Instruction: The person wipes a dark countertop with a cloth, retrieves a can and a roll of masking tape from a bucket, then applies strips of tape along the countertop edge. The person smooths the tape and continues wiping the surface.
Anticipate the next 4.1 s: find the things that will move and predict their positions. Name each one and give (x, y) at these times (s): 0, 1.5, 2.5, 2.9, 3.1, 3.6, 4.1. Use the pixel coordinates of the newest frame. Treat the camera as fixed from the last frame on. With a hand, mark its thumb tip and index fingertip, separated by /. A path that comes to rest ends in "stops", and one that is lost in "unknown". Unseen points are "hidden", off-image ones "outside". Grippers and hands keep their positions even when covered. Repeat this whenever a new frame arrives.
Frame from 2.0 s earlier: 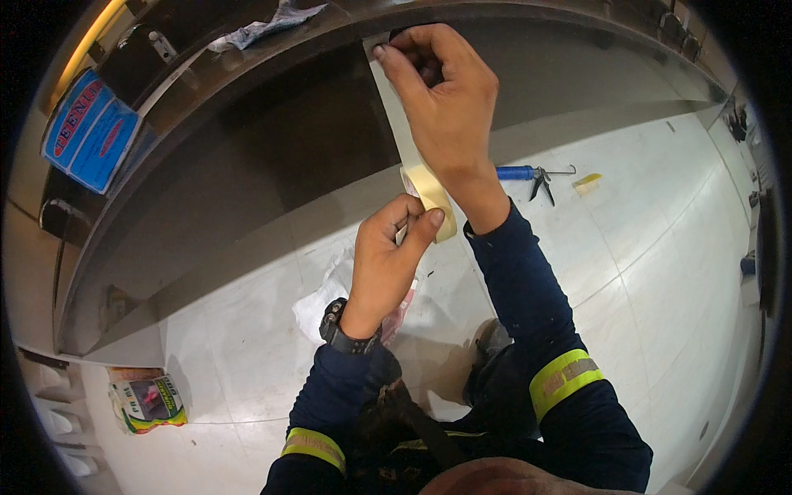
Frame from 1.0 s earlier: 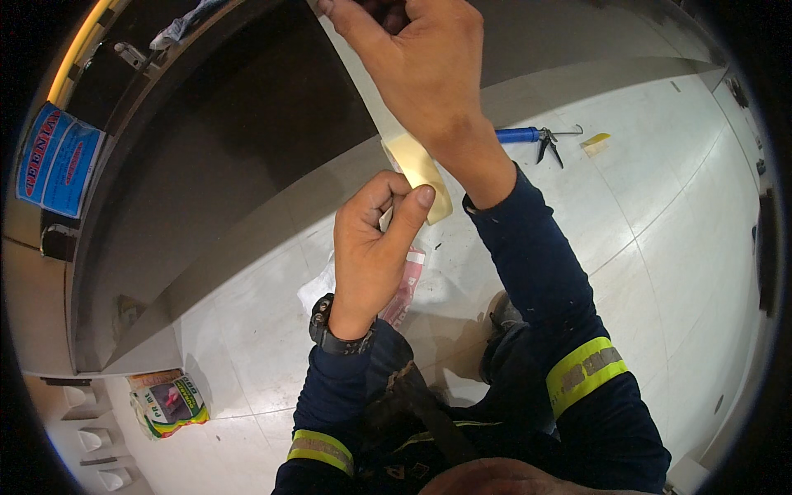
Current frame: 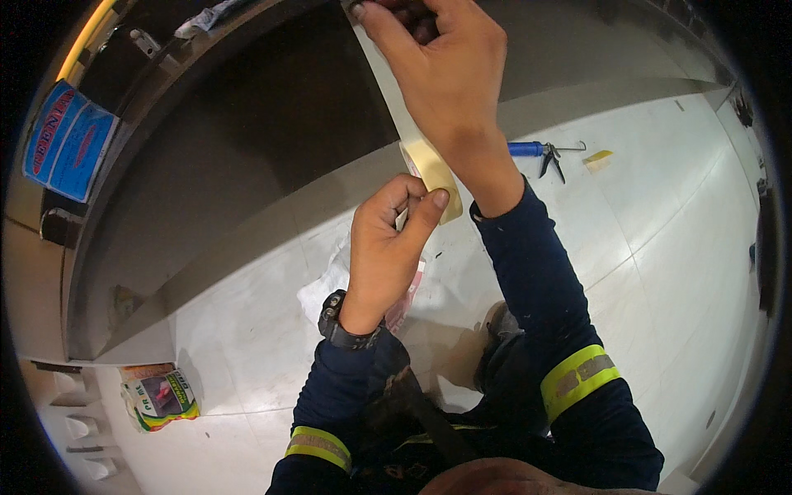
roll of masking tape: (432, 179) (430, 177) (436, 179) (430, 181) (423, 178) (416, 176) (432, 171)
strip of masking tape: (385, 77) (385, 85) (393, 91) (386, 84) (388, 85) (383, 68) (393, 73)
left hand: (445, 194)/(434, 210) (300, 56)/(277, 4) (352, 28)/outside (350, 27)/outside (349, 20)/outside (346, 13)/outside (362, 8)/outside
right hand: (372, 4)/(393, 8) (355, 26)/(410, 17) (378, 11)/(425, 24) (379, 13)/(420, 29) (382, 11)/(416, 28) (407, 188)/(441, 145) (425, 169)/(446, 146)

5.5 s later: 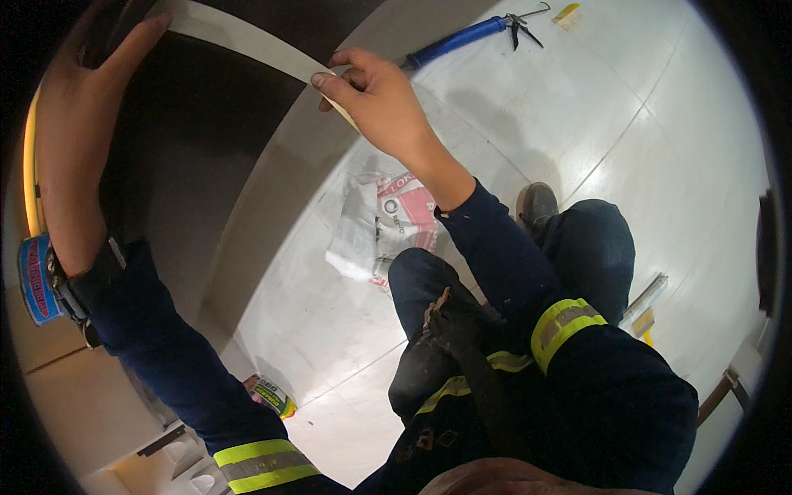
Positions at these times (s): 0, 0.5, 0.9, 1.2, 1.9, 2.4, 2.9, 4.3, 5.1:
roll of masking tape: (345, 106) (337, 107) (344, 108) (348, 110) (344, 110) (335, 104) (333, 104) (337, 87) (335, 87)
strip of masking tape: (247, 37) (243, 37) (250, 37) (256, 39) (257, 41) (245, 40) (238, 36) (231, 42) (232, 46)
left hand: (151, 32)/(118, 9) (154, 29)/(129, 4) (156, 15)/(117, 7) (157, 19)/(114, 10) (155, 15)/(114, 6) (166, 13)/(127, 2) unknown
right hand: (316, 80)/(327, 69) (319, 78)/(324, 78) (329, 70)/(332, 72) (330, 73)/(334, 76) (322, 72)/(330, 74) (320, 73)/(326, 74) (314, 77)/(320, 77) (302, 80)/(321, 83) (305, 82)/(325, 92)

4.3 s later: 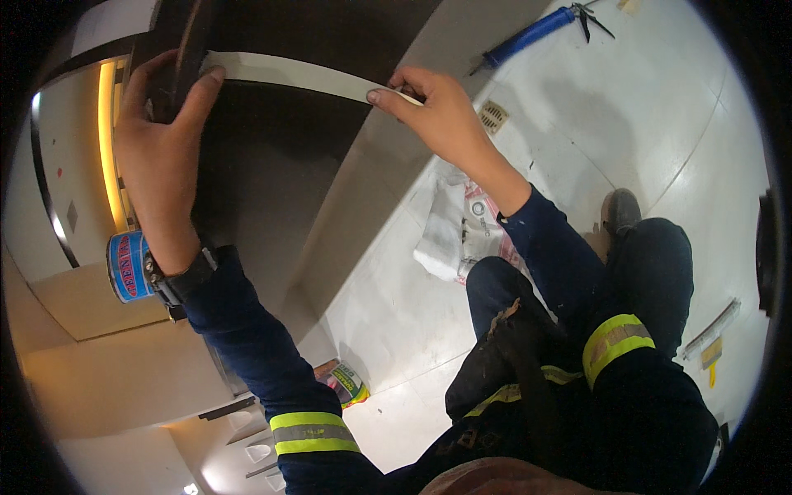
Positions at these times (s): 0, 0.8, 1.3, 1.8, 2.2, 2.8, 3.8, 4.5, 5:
roll of masking tape: (406, 101) (404, 101) (402, 103) (403, 103) (413, 115) (406, 115) (396, 127) (420, 118) (461, 114)
strip of masking tape: (295, 72) (287, 70) (286, 73) (278, 72) (288, 74) (294, 73) (287, 77) (291, 84) (297, 83)
left hand: (215, 79)/(178, 63) (221, 64)/(181, 62) (217, 77)/(164, 68) (286, 147)/(306, 86) (274, 136)/(307, 80) (261, 136)/(319, 86) (322, 146)/(372, 101) (312, 147)/(368, 101) (266, 143)/(292, 84)
right hand: (371, 98)/(391, 97) (373, 100)/(396, 106) (367, 104)/(391, 108) (370, 103)/(392, 106) (382, 102)/(393, 103) (378, 104)/(387, 101) (381, 98)/(377, 102) (412, 90)/(402, 87) (411, 128)/(410, 97)

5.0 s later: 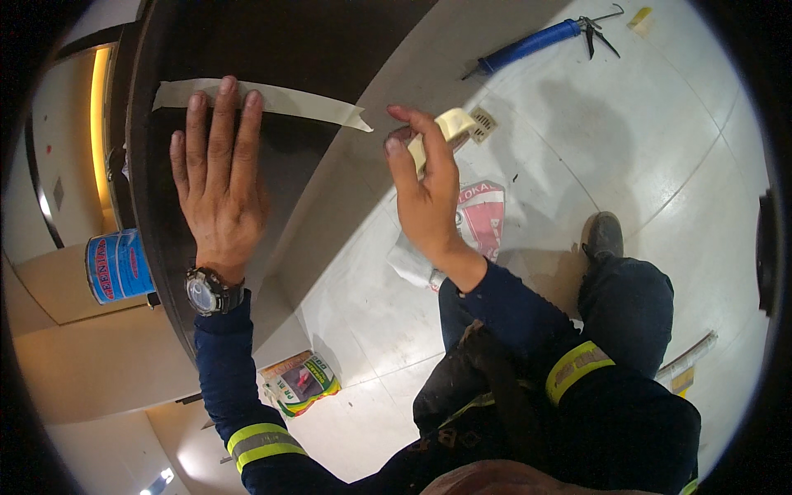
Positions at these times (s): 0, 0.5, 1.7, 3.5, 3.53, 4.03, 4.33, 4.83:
roll of masking tape: (441, 135) (377, 154) (392, 96) (382, 222) (381, 219) (383, 221) (374, 231) (363, 202)
left hand: (237, 153)/(262, 95) (238, 144)/(255, 91) (266, 169)/(256, 106) (319, 226)/(313, 223) (315, 224)/(310, 220) (329, 246)/(293, 208) (330, 233)/(319, 221) (126, 174)/(125, 178)
right hand: (384, 147)/(388, 112) (319, 169)/(343, 118) (341, 104)/(366, 118) (372, 239)/(345, 202) (370, 233)/(349, 204) (357, 204)/(361, 214) (345, 218)/(342, 218) (350, 208)/(332, 166)

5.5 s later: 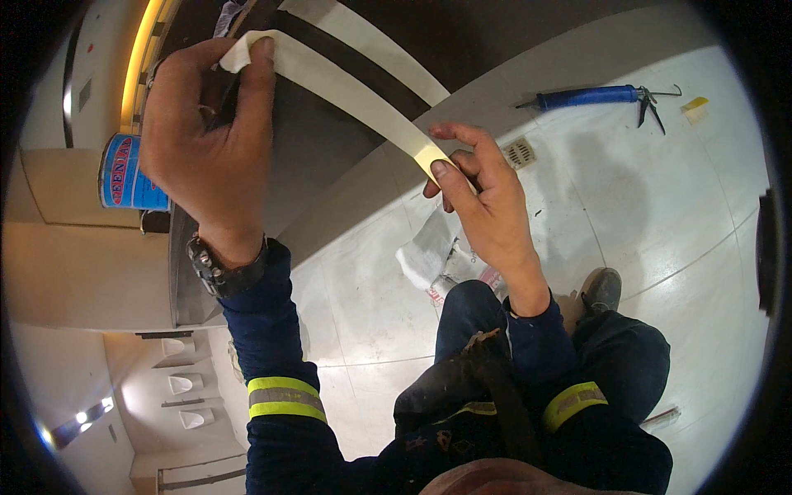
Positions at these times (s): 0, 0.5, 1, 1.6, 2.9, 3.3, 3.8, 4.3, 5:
roll of masking tape: (445, 171) (435, 174) (445, 167) (439, 168) (441, 152) (437, 153) (433, 155) (434, 143) (443, 133)
strip of masking tape: (349, 94) (339, 89) (348, 87) (351, 83) (357, 74) (354, 76) (350, 78) (349, 76) (364, 68)
left hand: (258, 48)/(234, 47) (256, 47)/(232, 37) (273, 50)/(254, 48) (284, 44)/(267, 44) (286, 43)/(264, 46) (289, 37)/(262, 50) (286, 48)/(260, 51) (278, 40)/(253, 47) (280, 43)/(263, 40)
right hand: (437, 166)/(431, 137) (427, 171)/(424, 153) (434, 166)/(433, 152) (433, 166)/(429, 151) (426, 157)/(417, 127) (421, 159)/(413, 128) (418, 159)/(412, 127) (431, 147)/(442, 125) (435, 125)/(436, 110)

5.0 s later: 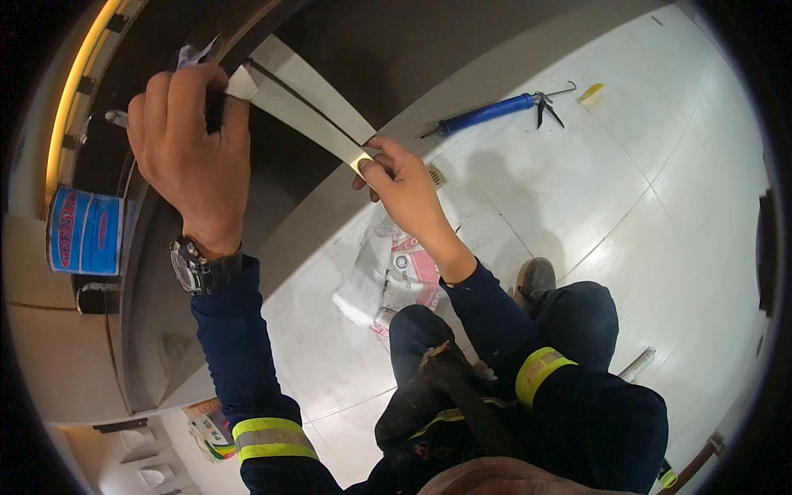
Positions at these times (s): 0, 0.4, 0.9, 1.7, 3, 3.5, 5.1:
strip of masking tape: (299, 115) (298, 119) (298, 119) (296, 114) (289, 127) (289, 126) (264, 132)
left hand: (231, 90)/(221, 84) (231, 88)/(221, 82) (231, 85)/(220, 84) (240, 89)/(222, 81) (245, 178)/(279, 119) (237, 162)/(277, 95) (328, 230)/(331, 167)
right hand: (361, 162)/(358, 150) (359, 162)/(355, 151) (354, 157)/(355, 154) (340, 147)/(350, 162) (336, 154)/(346, 168) (335, 154)/(345, 164) (331, 161)/(340, 163)

